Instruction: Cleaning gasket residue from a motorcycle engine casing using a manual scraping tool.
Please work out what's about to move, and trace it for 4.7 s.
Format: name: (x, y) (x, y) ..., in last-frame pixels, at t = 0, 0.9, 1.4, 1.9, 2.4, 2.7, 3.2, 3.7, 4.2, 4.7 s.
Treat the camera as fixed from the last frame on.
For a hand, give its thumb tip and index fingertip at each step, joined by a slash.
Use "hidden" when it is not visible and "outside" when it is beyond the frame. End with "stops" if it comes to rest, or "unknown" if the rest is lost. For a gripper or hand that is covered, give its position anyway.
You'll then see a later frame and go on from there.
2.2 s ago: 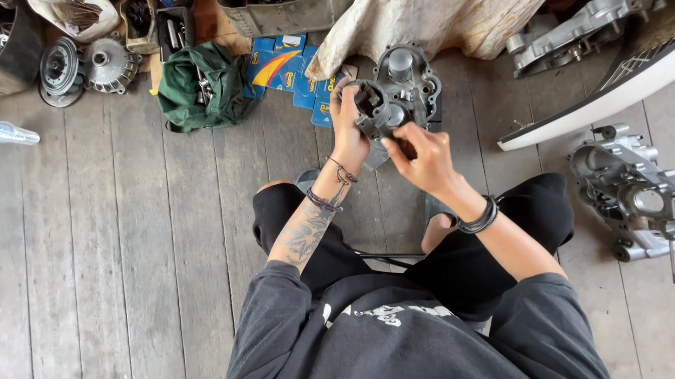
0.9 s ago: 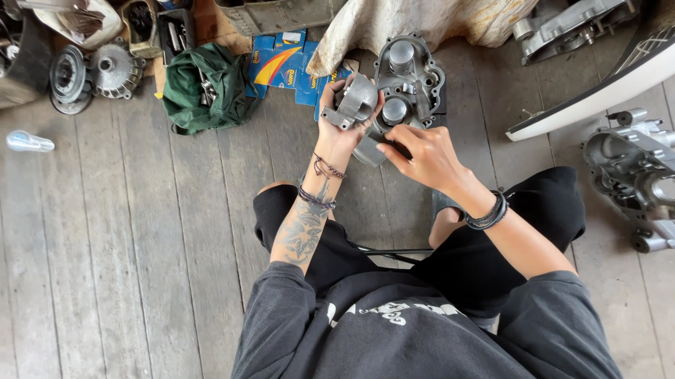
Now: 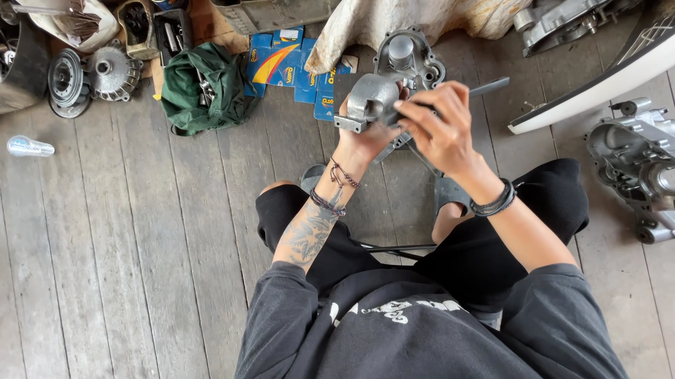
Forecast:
small grey metal gear selector housing: (369, 102) (371, 103) (380, 113) (381, 110) (379, 114) (378, 112) (379, 112) (374, 109) (370, 106) (368, 105)
black long-handled scraping brush: (448, 100) (440, 113) (446, 121) (452, 119) (436, 137) (439, 130) (450, 103) (447, 100) (460, 100) (456, 102)
left hand: (357, 88)/(395, 80) (364, 83)/(398, 72) (373, 92)/(401, 77) (370, 89)/(390, 75) (374, 90)/(395, 76) (372, 89)/(392, 76) (373, 88)/(387, 76) (364, 85)/(370, 74) (355, 83)/(354, 70) (355, 84)/(354, 71)
right hand: (400, 120)/(397, 106) (412, 112)/(416, 103) (409, 126)/(409, 116) (418, 111)/(420, 105) (399, 141)/(404, 135) (400, 131)/(406, 123) (416, 108)/(416, 101) (407, 131)/(414, 109) (403, 124)/(420, 106) (401, 126)/(419, 109)

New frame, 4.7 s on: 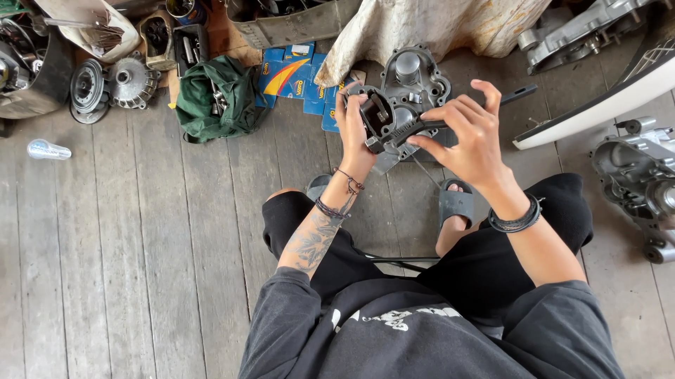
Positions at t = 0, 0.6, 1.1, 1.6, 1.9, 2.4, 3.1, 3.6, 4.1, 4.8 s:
small grey metal gear selector housing: (376, 116) (374, 117) (378, 119) (386, 122) (388, 123) (386, 128) (389, 128) (387, 124) (389, 126) (380, 124)
black long-handled scraping brush: (460, 114) (452, 123) (456, 116) (447, 138) (447, 143) (455, 133) (453, 138) (447, 129) (447, 135) (429, 152)
left hand: (363, 96)/(362, 83) (361, 95)/(361, 84) (366, 97)/(370, 84) (375, 107)/(396, 84) (374, 112)/(403, 75) (377, 108)/(405, 63) (378, 116)/(412, 68) (367, 112)/(404, 67) (377, 102)/(418, 87) (363, 106)/(412, 80)
right hand: (407, 136)/(424, 120) (398, 144)/(412, 129) (410, 137)/(424, 123) (410, 140)/(419, 136) (409, 146)/(424, 144) (422, 134)/(438, 138) (417, 143)/(431, 141) (420, 121)/(430, 132) (423, 126)/(428, 130) (417, 129)/(419, 142)

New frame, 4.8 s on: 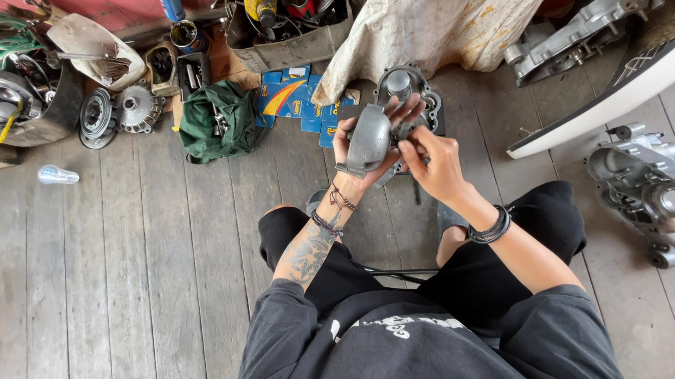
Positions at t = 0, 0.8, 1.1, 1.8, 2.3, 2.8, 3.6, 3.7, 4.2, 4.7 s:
small grey metal gear selector housing: (368, 139) (362, 143) (371, 143) (369, 140) (376, 145) (377, 145) (375, 154) (379, 154) (377, 155) (372, 125)
black long-handled scraping brush: (416, 163) (411, 169) (423, 151) (413, 171) (432, 149) (428, 150) (427, 163) (432, 150) (431, 145) (448, 127)
left hand: (351, 122)/(395, 97) (352, 118)/(387, 117) (355, 121)/(396, 114) (353, 124)/(400, 112) (363, 126)/(397, 104) (371, 119)/(386, 114) (373, 143)/(399, 93) (378, 145)/(402, 93) (376, 152)/(403, 93) (351, 99)/(381, 96)
right hand: (403, 142)/(407, 155) (389, 165)/(402, 168) (406, 142)/(417, 150) (391, 169)/(403, 170) (407, 147)/(420, 152) (403, 147)/(417, 151) (403, 160)/(416, 162) (411, 145)/(420, 150) (412, 137)/(418, 139) (428, 120)/(435, 125)

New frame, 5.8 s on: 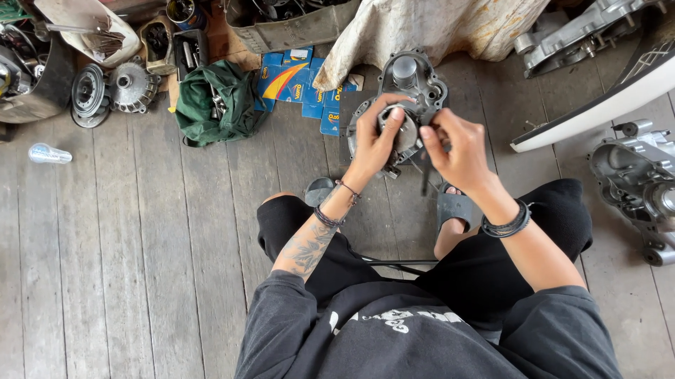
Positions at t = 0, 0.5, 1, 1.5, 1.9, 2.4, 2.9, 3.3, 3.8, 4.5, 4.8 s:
small grey metal gear selector housing: (399, 133) (386, 115) (398, 100) (388, 118) (411, 133) (396, 164) (433, 178) (423, 186) (389, 198) (362, 196) (369, 197)
black long-handled scraping brush: (429, 156) (446, 142) (449, 118) (435, 123) (451, 138) (463, 194) (464, 208) (462, 201) (446, 215) (415, 217) (418, 215)
left hand: (400, 107)/(413, 98) (358, 85)/(396, 92) (380, 85)/(404, 82) (357, 106)/(388, 104) (381, 116)/(404, 121) (374, 158)/(401, 146) (424, 174)/(428, 158) (425, 179)/(428, 154) (380, 185)/(392, 160) (364, 192)/(357, 162) (373, 194)/(368, 163)
right hand: (419, 130)/(424, 136) (435, 107)/(432, 120) (445, 87)/(442, 93) (420, 109)/(416, 108) (451, 121)/(443, 120) (462, 182)/(464, 178) (461, 205)/(469, 206) (458, 198)/(468, 197) (430, 211)/(439, 211) (405, 212)/(410, 212) (404, 209)/(411, 207)

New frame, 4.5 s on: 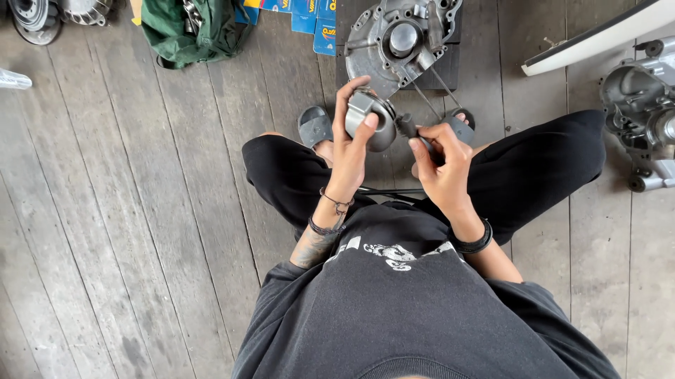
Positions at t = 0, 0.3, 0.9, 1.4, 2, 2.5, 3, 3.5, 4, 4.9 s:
small grey metal gear selector housing: (370, 120) (377, 121) (386, 123) (386, 123) (381, 138) (351, 152) (375, 139) (375, 135) (375, 128) (369, 146)
black long-handled scraping brush: (424, 143) (427, 141) (436, 143) (430, 143) (425, 123) (410, 140) (419, 135) (431, 128) (429, 120) (444, 142)
left hand: (373, 115)/(365, 80) (383, 118)/(377, 81) (397, 125)/(389, 82) (393, 124)/(396, 74) (397, 147)/(393, 87) (363, 171)/(377, 100) (370, 115)/(393, 88) (384, 115)/(365, 90) (378, 136)/(377, 81) (358, 152)/(377, 120)
right hand: (414, 137)/(419, 138) (414, 134)/(421, 132) (424, 138)/(427, 137) (418, 137)/(423, 133) (416, 117)/(415, 117) (395, 141)/(393, 144) (402, 132)/(403, 129) (405, 121)/(409, 116) (414, 115)/(417, 112) (419, 141)/(419, 131)

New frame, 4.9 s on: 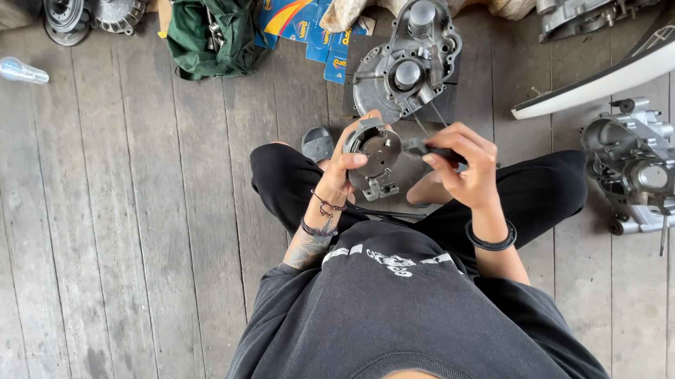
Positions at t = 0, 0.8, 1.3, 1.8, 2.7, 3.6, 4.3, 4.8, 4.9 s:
small grey metal gear selector housing: (374, 157) (381, 150) (370, 136) (369, 141) (375, 150) stops
black long-handled scraping brush: (445, 155) (445, 143) (415, 150) (413, 150) (424, 149) (420, 152) (434, 151) (428, 154) (418, 164)
left hand: (365, 161)/(383, 135) (379, 136)/(377, 105) (365, 136)/(364, 121) (368, 138)/(364, 127) (374, 144)/(374, 137) (372, 143)/(372, 131) (367, 129)/(370, 121) (369, 137)/(374, 124) (367, 135)/(371, 118)
right hand: (422, 152)/(423, 144) (424, 138)/(428, 131) (404, 146)/(405, 145) (402, 148)/(406, 148) (414, 145)/(417, 148) (408, 148)/(413, 151) (415, 148)/(418, 152) (415, 152)/(417, 155) (404, 165)/(408, 167)

